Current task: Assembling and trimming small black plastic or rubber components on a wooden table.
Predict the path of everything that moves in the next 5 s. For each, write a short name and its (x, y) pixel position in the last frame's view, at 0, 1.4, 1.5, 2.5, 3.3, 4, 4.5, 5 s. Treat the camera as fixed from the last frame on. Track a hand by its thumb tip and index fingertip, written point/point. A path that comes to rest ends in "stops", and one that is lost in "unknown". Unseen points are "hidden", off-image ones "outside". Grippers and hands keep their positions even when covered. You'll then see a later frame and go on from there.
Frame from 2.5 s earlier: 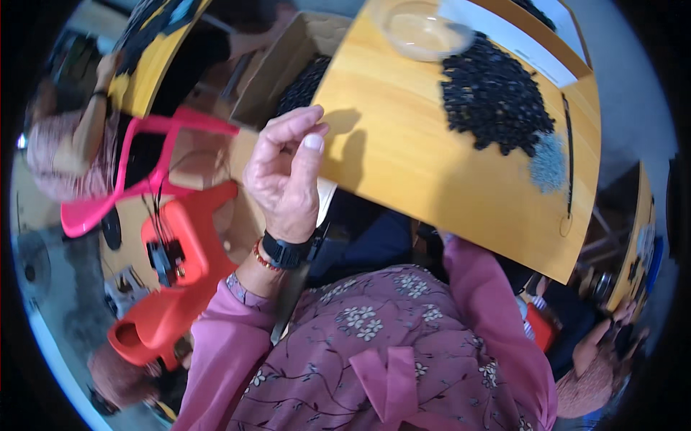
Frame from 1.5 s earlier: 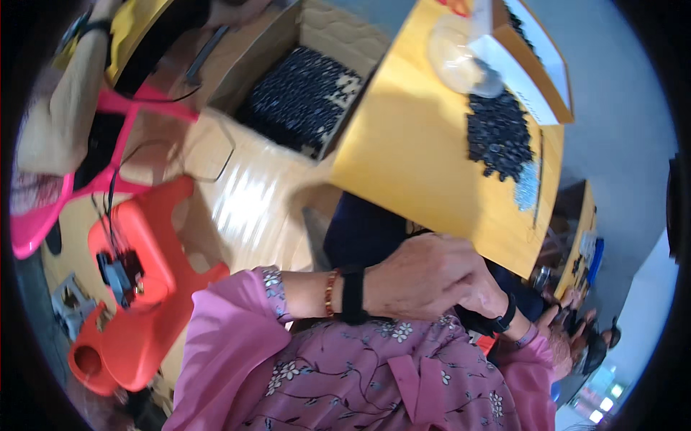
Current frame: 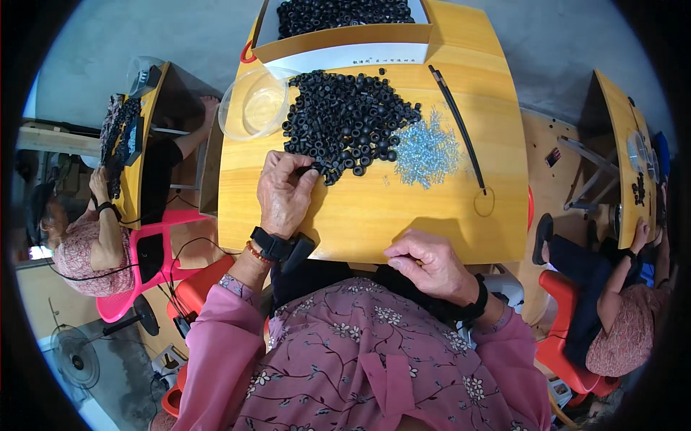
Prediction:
black plastic ring housing: (303, 170) (337, 216) (337, 216) (313, 219) (309, 213) (310, 212) (324, 216) (328, 217)
small black plastic plunger: hidden hidden hidden hidden (333, 182) (328, 205) (330, 209) (328, 215)
left hand: (311, 173)/(309, 163) (336, 221)/(334, 212) (336, 221)/(334, 212) (315, 225)/(310, 216) (311, 219)/(305, 211) (311, 217)/(306, 209) (325, 222)/(322, 213) (326, 221)/(326, 213)
right hand: (395, 262)/(393, 256) (346, 228)/(341, 221) (346, 228)/(342, 220) (360, 191)/(356, 179) (343, 185)/(339, 180) (334, 210)/(338, 205) (337, 215)/(331, 206) (337, 217)/(334, 212)

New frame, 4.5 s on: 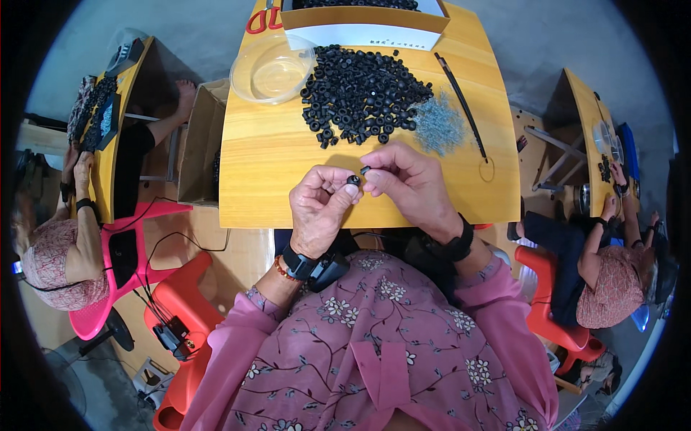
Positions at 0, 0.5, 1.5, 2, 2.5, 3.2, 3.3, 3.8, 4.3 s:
small black plastic plunger: (365, 170) (362, 177) (357, 178) (354, 173) (351, 168) (354, 174) (354, 175) hidden hidden
left hand: (354, 186)/(350, 178) (355, 185)/(353, 178) (353, 183)/(352, 175) (352, 181)/(354, 176) (344, 176)/(348, 173) (345, 178)/(350, 173) (347, 181)/(350, 176) (351, 182)/(350, 181) (353, 178)/(351, 179)
right hand: (372, 176)/(366, 168) (371, 179)/(368, 174) (367, 178)/(358, 176) (366, 176)/(354, 172) (357, 187)/(350, 163) (356, 191)/(355, 166) (356, 193)/(355, 166) (357, 191)/(354, 168) (356, 191)/(358, 175)

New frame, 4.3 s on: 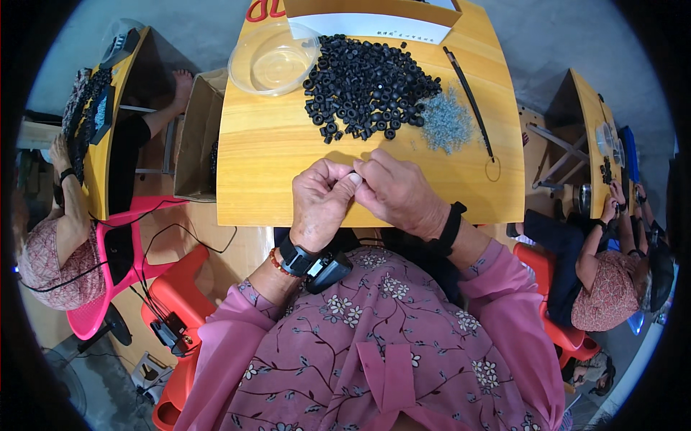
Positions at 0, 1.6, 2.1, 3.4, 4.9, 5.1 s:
black plastic ring housing: hidden (356, 175) (353, 172) (356, 171) (357, 172) (345, 163)
small black plastic plunger: hidden (359, 174) (355, 167) hidden hidden (346, 156)
left hand: (356, 175)/(355, 176) (346, 169)/(354, 175) (342, 164)/(352, 174) (353, 172)/(355, 171) (346, 158)/(358, 179) (328, 152)/(347, 166)

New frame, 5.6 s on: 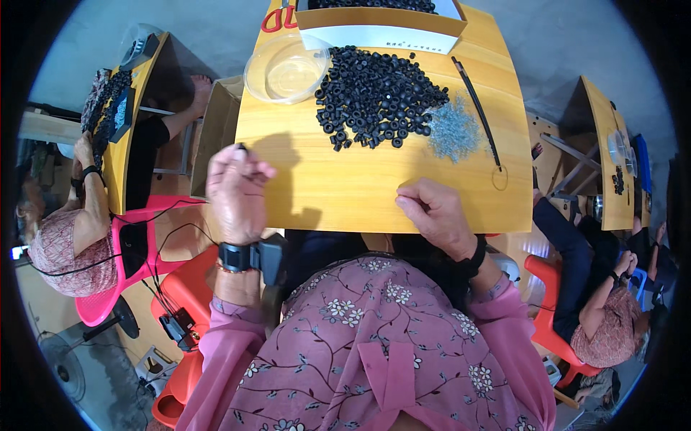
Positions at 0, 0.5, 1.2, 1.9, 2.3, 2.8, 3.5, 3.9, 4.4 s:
black plastic ring housing: hidden hidden (333, 142) (328, 136) (334, 159) (361, 176) (372, 184) (369, 185) (366, 182)
tiny metal spring: hidden hidden hidden hidden (394, 186) (398, 183) (377, 184) (372, 183) (367, 182)
left hand: (233, 157)/(239, 149) (294, 140)/(294, 133) (328, 147)/(329, 136) (321, 141)/(323, 137) (326, 161)/(329, 157) (349, 173)/(362, 162) (356, 177)/(361, 182) (359, 176)/(360, 180) (352, 173)/(362, 176)
right hand: (402, 202)/(405, 200) (402, 202)/(405, 200) (439, 163)/(440, 157) (422, 162)/(428, 163) (398, 191)/(400, 188) (401, 188)/(403, 182) (389, 187)/(385, 183) (383, 192)/(377, 186) (383, 189)/(376, 175)

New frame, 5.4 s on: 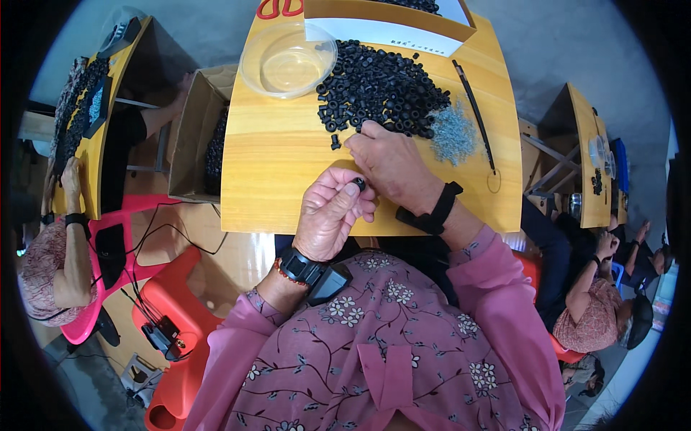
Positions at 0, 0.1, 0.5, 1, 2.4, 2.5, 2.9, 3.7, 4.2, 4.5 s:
black plastic ring housing: (358, 184) (359, 183) (364, 182) (387, 183) (388, 182) (388, 182) (387, 184) (389, 187) (387, 188) (388, 194)
tiny metal spring: (361, 182) (361, 181) (366, 180) (390, 181) hidden hidden hidden hidden hidden hidden
left hand: (350, 184)/(357, 180) (353, 185)/(358, 179) (356, 182)/(362, 177) (380, 183)/(386, 177) (383, 185)/(386, 179) (383, 185)/(386, 179) (382, 186)/(386, 180) (385, 186)/(390, 182) (381, 187)/(387, 182) (381, 189)/(385, 187)
right hand: (360, 155)/(360, 150) (362, 153)/(361, 148) (405, 179)/(400, 177) (410, 190)/(403, 175) (406, 184)/(404, 176) (406, 184)/(403, 177) (408, 184)/(402, 179) (407, 189)/(391, 181) (401, 189)/(388, 179) (398, 190)/(388, 184)

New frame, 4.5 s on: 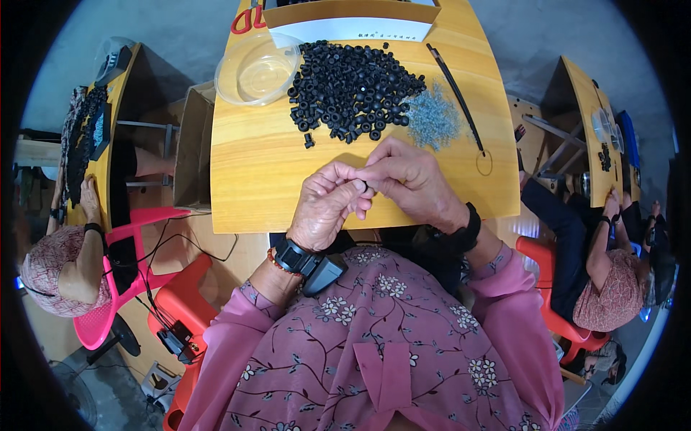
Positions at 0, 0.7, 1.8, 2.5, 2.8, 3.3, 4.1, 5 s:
right hand: (372, 180)/(360, 175) (366, 193)/(374, 173) (373, 204)/(376, 186) (366, 203)/(365, 175) (363, 201)/(370, 180) (364, 196)/(376, 181) (362, 198)/(370, 183) (373, 189)/(364, 167)

